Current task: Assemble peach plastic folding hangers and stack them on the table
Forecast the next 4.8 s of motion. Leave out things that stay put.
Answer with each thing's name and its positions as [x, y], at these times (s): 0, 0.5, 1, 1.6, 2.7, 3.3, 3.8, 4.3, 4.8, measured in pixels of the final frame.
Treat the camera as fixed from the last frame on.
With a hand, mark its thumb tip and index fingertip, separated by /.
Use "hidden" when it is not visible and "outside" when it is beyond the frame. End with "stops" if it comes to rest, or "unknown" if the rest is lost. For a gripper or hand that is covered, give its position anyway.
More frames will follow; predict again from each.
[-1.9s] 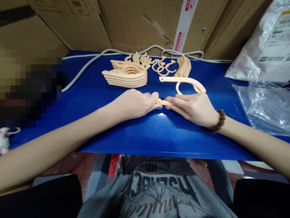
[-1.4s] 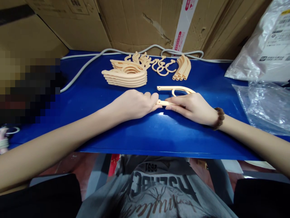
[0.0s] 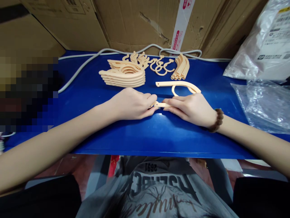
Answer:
peach folding hanger body with hook: [179, 90] [179, 89] [179, 88] [179, 88] [173, 90] [171, 97] [171, 98] [172, 96] [174, 95]
peach hanger end piece: [152, 105] [152, 105] [152, 105] [152, 104] [149, 99] [148, 108] [150, 110] [157, 93] [163, 96]
left hand: [156, 106]/[148, 105] [156, 111]/[147, 105] [156, 111]/[147, 107] [157, 105]/[147, 106] [155, 100]/[147, 101] [155, 112]/[145, 109] [147, 111]/[152, 112] [151, 99]/[157, 105] [151, 100]/[153, 104]
right hand: [167, 108]/[162, 103] [166, 107]/[163, 103] [166, 106]/[164, 103] [166, 105]/[164, 103] [175, 89]/[175, 91] [172, 95]/[171, 97] [174, 91]/[173, 95] [175, 89]/[176, 95] [177, 88]/[175, 91]

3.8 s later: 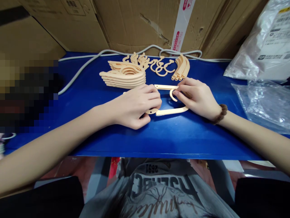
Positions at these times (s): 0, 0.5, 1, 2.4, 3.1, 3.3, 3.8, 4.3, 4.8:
peach folding hanger body with hook: [172, 99] [173, 97] [175, 96] [174, 94] [169, 98] [167, 101] [161, 108] [156, 109] [156, 108]
peach hanger end piece: [151, 111] [158, 95] [164, 97] [151, 104] [155, 99] [156, 98] [158, 95] [162, 96] [163, 96]
left hand: [147, 112]/[153, 113] [151, 101]/[158, 106] [151, 101]/[154, 105] [156, 106]/[151, 104] [156, 102]/[157, 99] [157, 101]/[157, 101] [159, 100]/[155, 98] [159, 102]/[158, 99] [157, 102]/[159, 98]
right hand: [174, 92]/[174, 96] [176, 90]/[177, 96] [178, 89]/[176, 92] [176, 91]/[173, 88] [173, 97]/[171, 95] [169, 101]/[169, 99] [173, 109]/[165, 107] [166, 114]/[167, 111] [166, 113]/[171, 108]

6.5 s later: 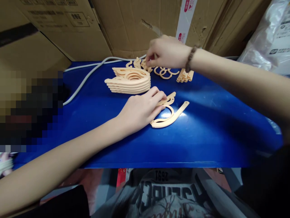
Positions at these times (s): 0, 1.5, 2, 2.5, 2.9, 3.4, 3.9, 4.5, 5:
peach folding hanger body with hook: [168, 113] [168, 113] [166, 111] [163, 108] [162, 107] [163, 107] [167, 109] [169, 105] [170, 104]
peach hanger end piece: hidden [124, 46] [194, 62] [187, 90] [192, 99] [185, 96] [184, 98] stops
left hand: [163, 105]/[163, 101] [162, 106]/[164, 100] [162, 102]/[162, 100] [156, 99]/[157, 100] [154, 99]/[155, 100] [159, 98]/[155, 99] [174, 116]/[169, 111] [172, 110]/[166, 112] [172, 110]/[166, 111]
right hand: [148, 63]/[147, 63] [118, 31]/[125, 35] [191, 64]/[189, 66] [188, 91]/[187, 96] [186, 103]/[187, 101] [186, 99]/[182, 103] [186, 101]/[181, 102] [188, 102]/[180, 103] [186, 101]/[191, 111]

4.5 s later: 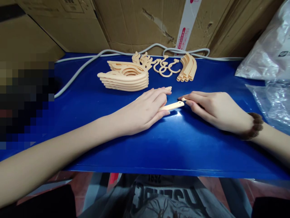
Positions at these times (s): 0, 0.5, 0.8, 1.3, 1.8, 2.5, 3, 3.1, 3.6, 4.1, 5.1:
peach hanger end piece: [184, 99] [184, 100] [189, 102] [189, 104] [188, 106] [188, 110] [188, 111] [188, 111] [188, 110] [191, 105] [188, 109]
left hand: [169, 111]/[163, 112] [169, 110]/[162, 112] [170, 110]/[168, 110] [171, 112]/[169, 113] [170, 113]/[168, 114] [170, 114]/[167, 116] [170, 115]/[167, 116] [170, 115]/[166, 116] [171, 114]/[166, 116] [169, 112]/[168, 112] [170, 113]/[168, 115]
right hand: [187, 103]/[179, 103] [185, 102]/[190, 113] [182, 107]/[180, 111] [182, 109]/[175, 109] [184, 110]/[179, 104] [183, 111]/[179, 101] stops

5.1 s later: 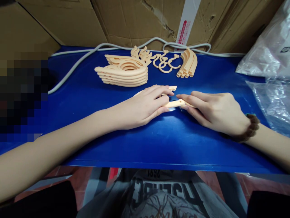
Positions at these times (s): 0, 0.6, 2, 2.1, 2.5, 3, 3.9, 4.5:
peach folding hanger body with hook: [169, 102] [170, 103] [170, 105] [170, 105] [170, 106] [167, 108] [164, 110] [163, 108]
peach hanger end piece: [188, 105] [189, 105] [191, 108] [191, 108] [191, 109] [194, 112] [187, 98] [188, 101]
left hand: [170, 109]/[167, 111] [170, 109]/[168, 111] [169, 111]/[165, 112] [169, 111]/[166, 112] [170, 112]/[167, 112] [171, 113]/[165, 112] [164, 103]/[169, 89] [165, 103]/[170, 89]
right hand: [183, 107]/[177, 98] [184, 107]/[178, 97] [180, 111]/[175, 102] [179, 112]/[176, 104] [179, 110]/[175, 106] [181, 115]/[179, 110] [177, 142]/[169, 121] [180, 120]/[179, 99]

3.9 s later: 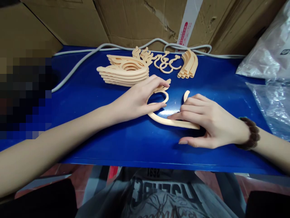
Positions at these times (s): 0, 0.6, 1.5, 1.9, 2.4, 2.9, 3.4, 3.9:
peach folding hanger body with hook: [164, 110] [164, 108] [162, 109] [163, 106] [163, 106] [166, 107] [174, 109] [170, 104]
peach hanger end piece: hidden hidden hidden [166, 89] [165, 90] [167, 91] [160, 108] [156, 108]
peach hanger end piece: [187, 98] [188, 102] [176, 123] [177, 115] [179, 106] [179, 101] hidden hidden
left hand: [165, 103]/[170, 89] [165, 103]/[170, 90] [166, 102]/[170, 90] [160, 97]/[171, 92] [160, 99]/[171, 92] [161, 100]/[173, 94] [165, 118]/[176, 93] [168, 118]/[176, 86]
right hand: [177, 142]/[169, 121] [180, 120]/[179, 99] [178, 133]/[166, 121] [185, 120]/[169, 115] [185, 110]/[171, 101] [185, 106]/[176, 90] [175, 126]/[171, 96] [183, 106]/[180, 87]

